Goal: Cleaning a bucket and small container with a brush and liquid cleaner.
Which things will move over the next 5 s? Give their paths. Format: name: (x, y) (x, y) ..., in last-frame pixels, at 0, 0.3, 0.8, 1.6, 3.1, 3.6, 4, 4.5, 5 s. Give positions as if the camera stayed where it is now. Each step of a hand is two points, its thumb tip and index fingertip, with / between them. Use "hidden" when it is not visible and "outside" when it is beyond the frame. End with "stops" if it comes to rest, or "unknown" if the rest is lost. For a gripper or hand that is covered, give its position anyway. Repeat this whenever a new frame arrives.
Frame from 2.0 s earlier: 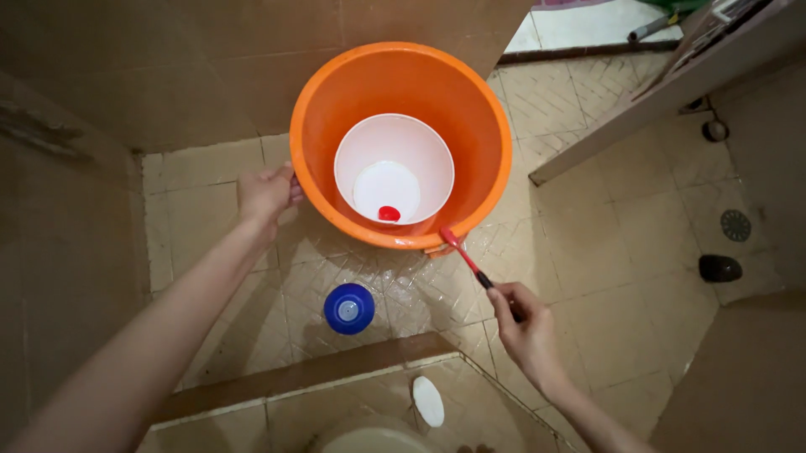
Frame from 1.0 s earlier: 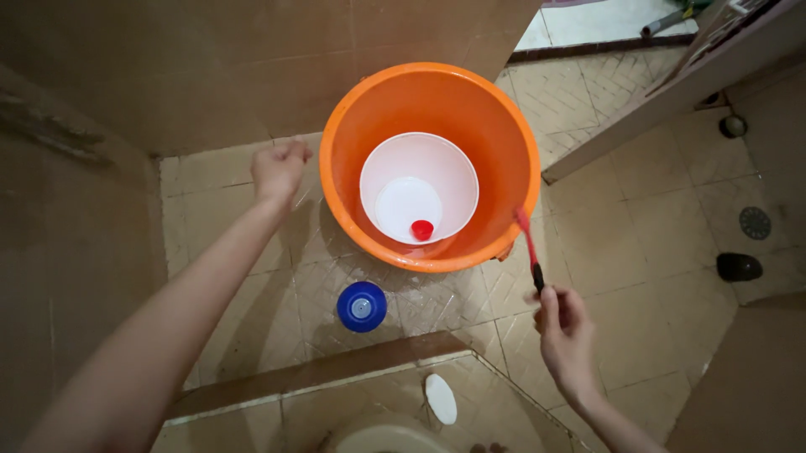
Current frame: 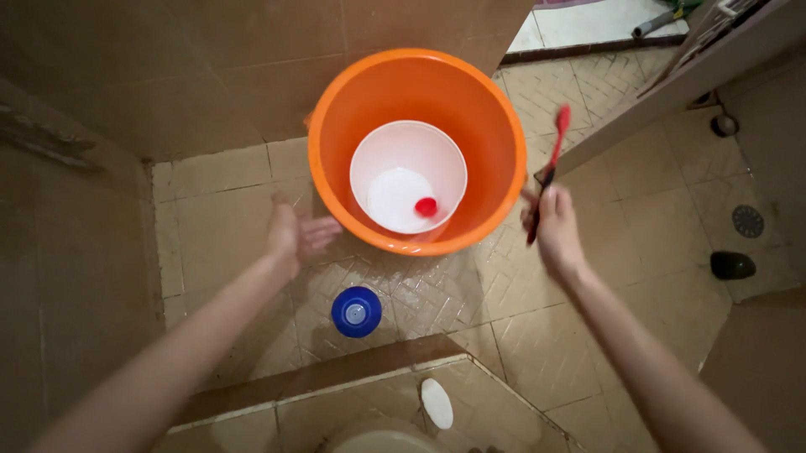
orange bucket: (417, 152) (402, 148) (393, 146) (398, 141) (399, 158) stops
red and black toothbrush: (549, 176) (535, 186) (533, 226) (535, 211) (515, 307) (502, 321) (506, 327) (504, 329) (536, 260)
blue cleaner bottle: (356, 312) (356, 312) (356, 312) (356, 312) (379, 312) (391, 331) (392, 334) (392, 331) (370, 309)
left hand: (273, 187)/(303, 205) (279, 180)/(305, 190) (287, 191)/(316, 197) (280, 189)/(312, 195) (402, 334)/(385, 269) (407, 355)/(390, 286) (406, 354)/(388, 285) (405, 357)/(388, 287) (380, 332)/(363, 281)
right hand: (552, 191)/(539, 197) (556, 191)/(555, 204) (553, 234)/(561, 250) (553, 231)/(554, 243) (533, 314)/(507, 332) (521, 323)/(499, 345) (521, 327)/(502, 352) (522, 330)/(506, 354) (544, 280)/(539, 275)

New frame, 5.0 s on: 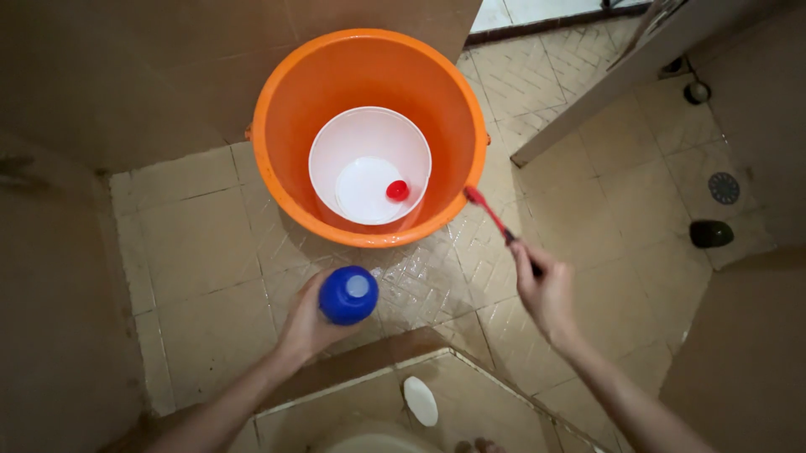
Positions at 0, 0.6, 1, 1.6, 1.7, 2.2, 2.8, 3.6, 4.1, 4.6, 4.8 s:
red and black toothbrush: (506, 234) (495, 254) (509, 214) (474, 251) (470, 256) (473, 252) (502, 206) (447, 260) (386, 272) (370, 284) (388, 278)
blue cleaner bottle: (348, 297) (311, 306) (308, 303) (307, 299) stops
left hand: (361, 320)/(341, 273) (332, 324)/(308, 284) (326, 325)/(305, 282) (328, 319)/(305, 280) (328, 319)/(304, 280) (328, 319)/(304, 282) (328, 320)/(302, 282) (326, 315)/(301, 277) stops
right hand: (515, 252)/(511, 249) (510, 263)/(509, 256) (512, 238)/(507, 238) (487, 261)/(483, 257) (484, 261)/(482, 257) (485, 259)/(478, 260) (508, 215)/(503, 216) (461, 275)/(455, 275) (401, 289)/(401, 282) (379, 300)/(378, 301) (391, 294)/(394, 300)

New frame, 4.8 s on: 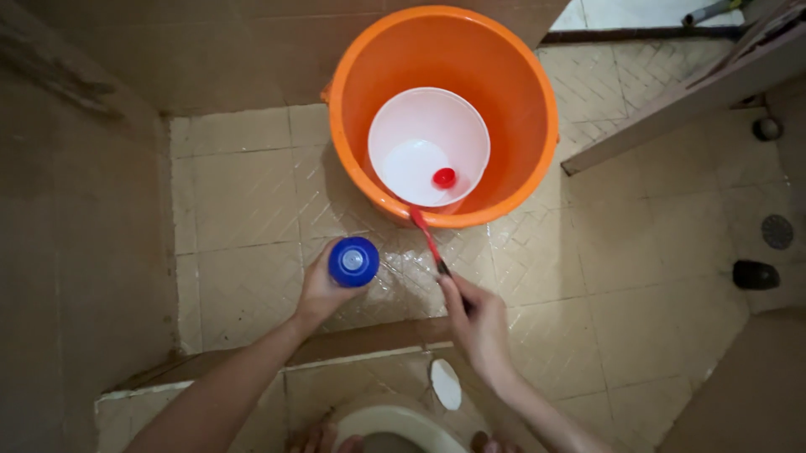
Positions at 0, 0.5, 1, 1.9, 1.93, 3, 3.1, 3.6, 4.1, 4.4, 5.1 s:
red and black toothbrush: (441, 264) (428, 250) (519, 257) (484, 267) (478, 265) (408, 120) (402, 95) (408, 55) (406, 75) (398, 122) (400, 134)
blue cleaner bottle: (354, 262) (354, 259) (354, 261) (349, 261) (349, 261) (343, 272) stops
left hand: (369, 283)/(349, 240) (368, 284)/(350, 240) (369, 283)/(351, 239) (366, 284)/(345, 240) (365, 284)/(345, 240) (350, 298)/(337, 248) (351, 300)/(337, 249) (349, 301)/(335, 250) (344, 304)/(315, 251) (335, 301)/(311, 248) (342, 303)/(315, 249)
right hand: (441, 280)/(440, 287) (436, 269)/(435, 265) (515, 280)/(505, 282) (494, 280)/(485, 280) (487, 281)/(479, 280) (424, 117)/(425, 124) (421, 103)/(423, 110) (417, 68)/(423, 80) (417, 82)/(422, 104) (414, 118)/(419, 137) (414, 135)/(417, 151)

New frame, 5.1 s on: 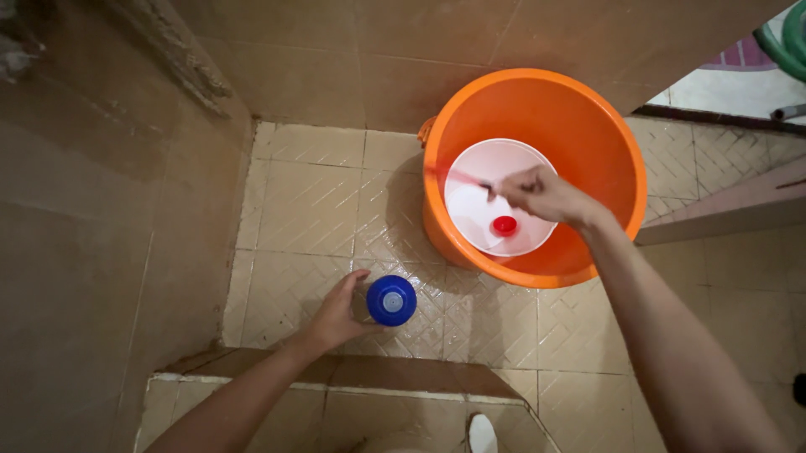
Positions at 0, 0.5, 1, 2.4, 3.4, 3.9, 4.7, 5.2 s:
red and black toothbrush: (482, 184) (470, 183) (485, 214) (489, 179) (713, 182) hidden hidden outside
blue cleaner bottle: (392, 301) (381, 299) (377, 296) (401, 273) stops
left hand: (384, 330)/(368, 271) (390, 330)/(372, 270) (386, 323)/(370, 269) (374, 318)/(372, 258) (718, 199)/(707, 234) unknown
right hand: (497, 189)/(495, 203) (492, 192)/(490, 206) (515, 222)/(518, 228) (501, 181)/(500, 193) (750, 232)/(760, 204) unknown

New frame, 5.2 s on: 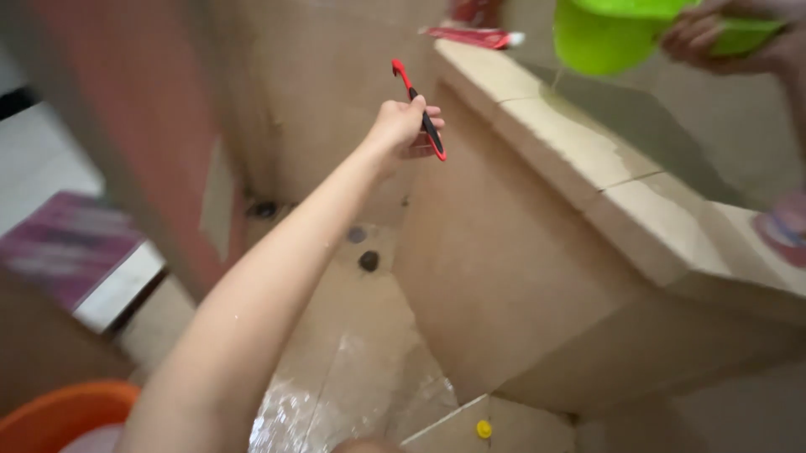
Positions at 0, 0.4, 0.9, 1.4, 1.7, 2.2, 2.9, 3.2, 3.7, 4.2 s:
orange bucket: (69, 422) (69, 422) (69, 422) outside outside outside outside stops
red and black toothbrush: (418, 104) (132, 239) outside outside outside outside outside outside outside outside
green water scoop: (617, 28) (398, 188) outside outside (102, 411) (167, 390) outside outside outside (95, 372)
left hand: (418, 100)/(436, 118) (124, 237)/(162, 246) outside outside outside outside outside outside outside outside/(115, 452)

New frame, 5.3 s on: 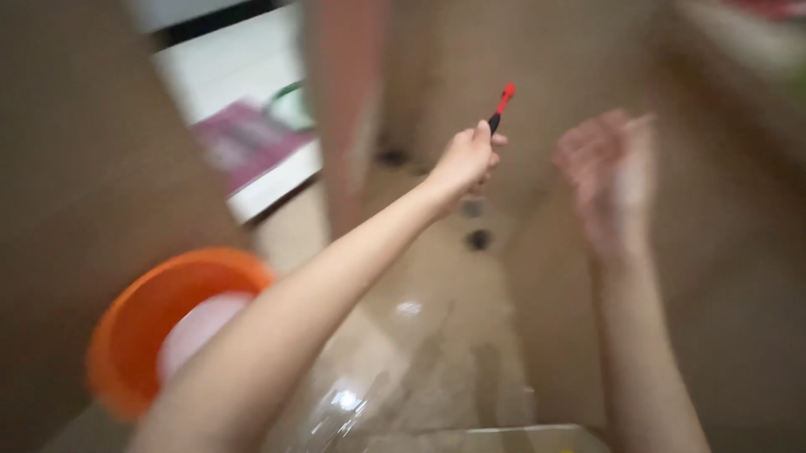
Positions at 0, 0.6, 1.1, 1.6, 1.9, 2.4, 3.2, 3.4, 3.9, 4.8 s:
orange bucket: (176, 330) (176, 330) (176, 330) (176, 330) (176, 330) (176, 330) (176, 330) (221, 314) (235, 344) (275, 274)
white plastic tub: (201, 333) (259, 330) (182, 323) (145, 318) (51, 341) outside outside outside outside (39, 451)
red bottle cap: (166, 422) (166, 422) (166, 422) (166, 422) (67, 372) (171, 358) (121, 427) stops
red and black toothbrush: (494, 123) (89, 349) (31, 367) outside outside outside outside outside outside outside
left hand: (478, 126)/(497, 146) (87, 362)/(113, 363) (102, 354)/(88, 379) (79, 388)/(38, 393) outside outside outside outside outside outside
right hand: (637, 126)/(599, 132) (301, 303)/(308, 296) (255, 270)/(255, 269) (134, 345)/(128, 317) (70, 389)/(55, 353) (138, 397)/(134, 351) (188, 405)/(191, 365) (273, 384)/(255, 362) (252, 339)/(261, 327) (354, 260)/(342, 266)

